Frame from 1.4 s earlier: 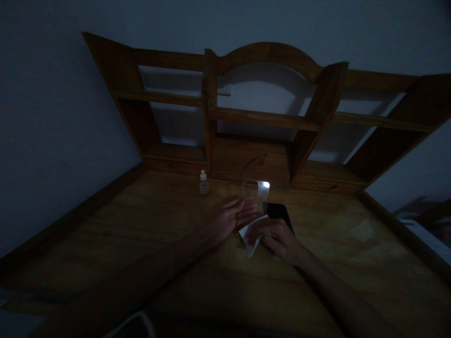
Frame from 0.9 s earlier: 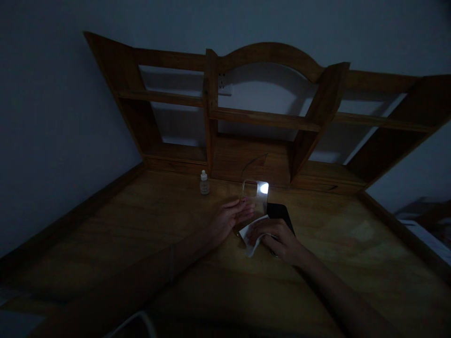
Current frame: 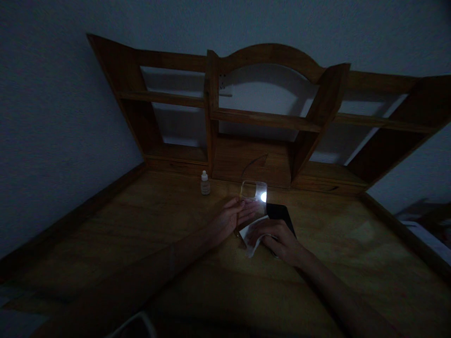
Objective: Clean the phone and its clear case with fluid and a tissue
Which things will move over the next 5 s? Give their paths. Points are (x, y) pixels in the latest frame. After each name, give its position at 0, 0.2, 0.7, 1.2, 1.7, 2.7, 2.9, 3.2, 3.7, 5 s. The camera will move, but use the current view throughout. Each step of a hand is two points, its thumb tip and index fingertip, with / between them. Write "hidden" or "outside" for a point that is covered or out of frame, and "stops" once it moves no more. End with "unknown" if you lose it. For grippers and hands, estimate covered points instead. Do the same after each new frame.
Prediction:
white tissue: (254, 235) (254, 233) (262, 215) (270, 194) (271, 194) (270, 193) (269, 194) (269, 194) (268, 195) (247, 210)
left hand: (247, 203)/(251, 203) (246, 204)/(250, 201) (246, 203)/(250, 200) (249, 207)/(254, 203) (250, 209)/(255, 203) (253, 213)/(256, 206) (253, 213)/(256, 206) (252, 212)/(255, 205) (253, 211)/(254, 211) (238, 198)/(247, 198)
right hand: (260, 237)/(251, 247) (260, 236)/(251, 246) (271, 221)/(257, 221) (276, 211)/(267, 194) (273, 211)/(269, 191) stops

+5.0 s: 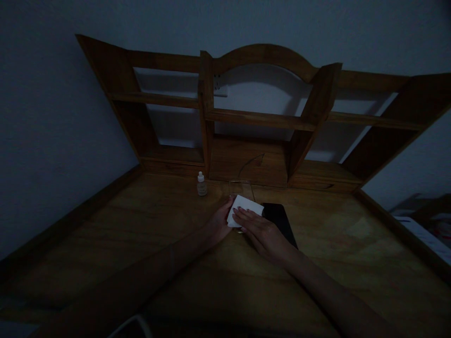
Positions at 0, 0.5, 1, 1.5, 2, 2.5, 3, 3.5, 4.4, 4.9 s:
clear phone case: (242, 206) (244, 205) (244, 203) (247, 208) (247, 205) (245, 202) (247, 204) (248, 214) (240, 198) (239, 192)
white tissue: (244, 210) (240, 225) (254, 215) (256, 201) (249, 208) (241, 230) (257, 221) (271, 189) (261, 213) (251, 216)
left hand: (235, 198)/(244, 198) (235, 198)/(243, 198) (236, 196)/(246, 198) (241, 199)/(249, 198) (238, 199)/(245, 197) (235, 195)/(246, 195) (237, 196)/(248, 199) (242, 200)/(254, 205) (230, 191)/(238, 186) (231, 189)/(235, 179)
right hand: (245, 232)/(232, 216) (247, 235)/(235, 235) (259, 219)/(252, 222) (256, 222)/(249, 201) (255, 227)/(240, 214) (251, 240)/(239, 245) (267, 225)/(259, 236) (278, 206)/(270, 191) (264, 216)/(255, 213) (257, 217)/(252, 213)

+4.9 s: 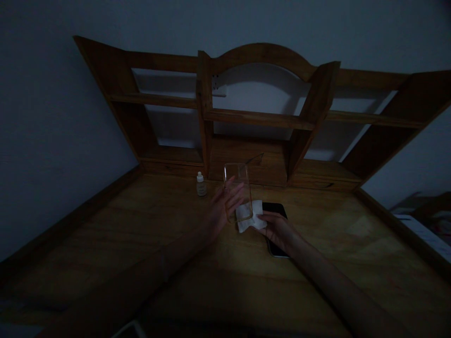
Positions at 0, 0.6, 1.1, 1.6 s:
clear phone case: (238, 192) (244, 203) (251, 217) (248, 219)
white tissue: (251, 216) (261, 202) (271, 192) (261, 194)
left hand: (230, 189)/(235, 179) (246, 209)/(245, 191) (252, 219)/(254, 207) (252, 216)/(251, 204)
right hand: (257, 217)/(252, 213) (268, 204)/(262, 201) (278, 200)/(273, 192) (265, 212)/(256, 194)

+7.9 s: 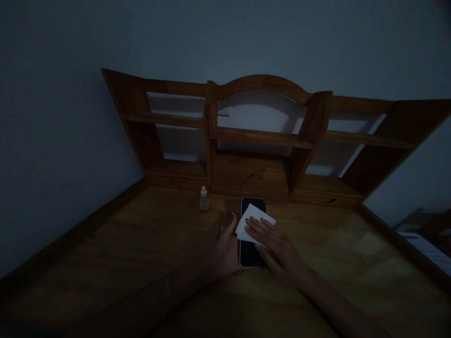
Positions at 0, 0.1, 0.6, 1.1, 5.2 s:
white tissue: (254, 223) (254, 224) (254, 224) (254, 224) (275, 212)
right hand: (260, 249)/(248, 229) (260, 249)/(248, 229) (259, 249)/(248, 229) (260, 251)/(247, 230) (280, 233)/(270, 209)

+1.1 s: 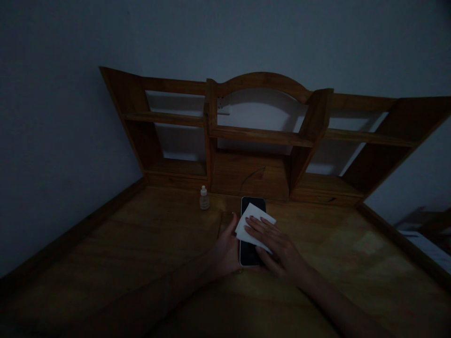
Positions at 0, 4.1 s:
white tissue: (254, 223) (276, 211)
right hand: (260, 250)/(247, 229) (280, 232)/(270, 208)

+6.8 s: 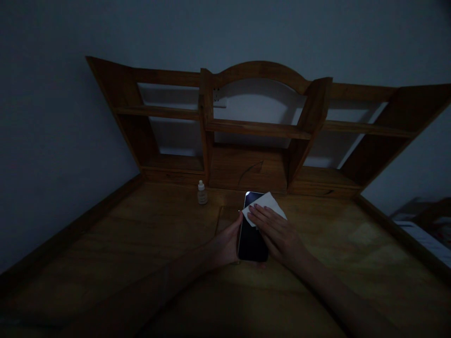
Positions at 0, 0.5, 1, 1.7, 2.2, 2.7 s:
white tissue: (264, 209) (262, 218) (272, 206) (273, 200) (273, 206) (276, 204)
right hand: (265, 231)/(250, 215) (266, 240)/(249, 228) (272, 226)/(260, 209) (279, 220)/(269, 203) (279, 225)/(268, 209) (282, 223)/(272, 207)

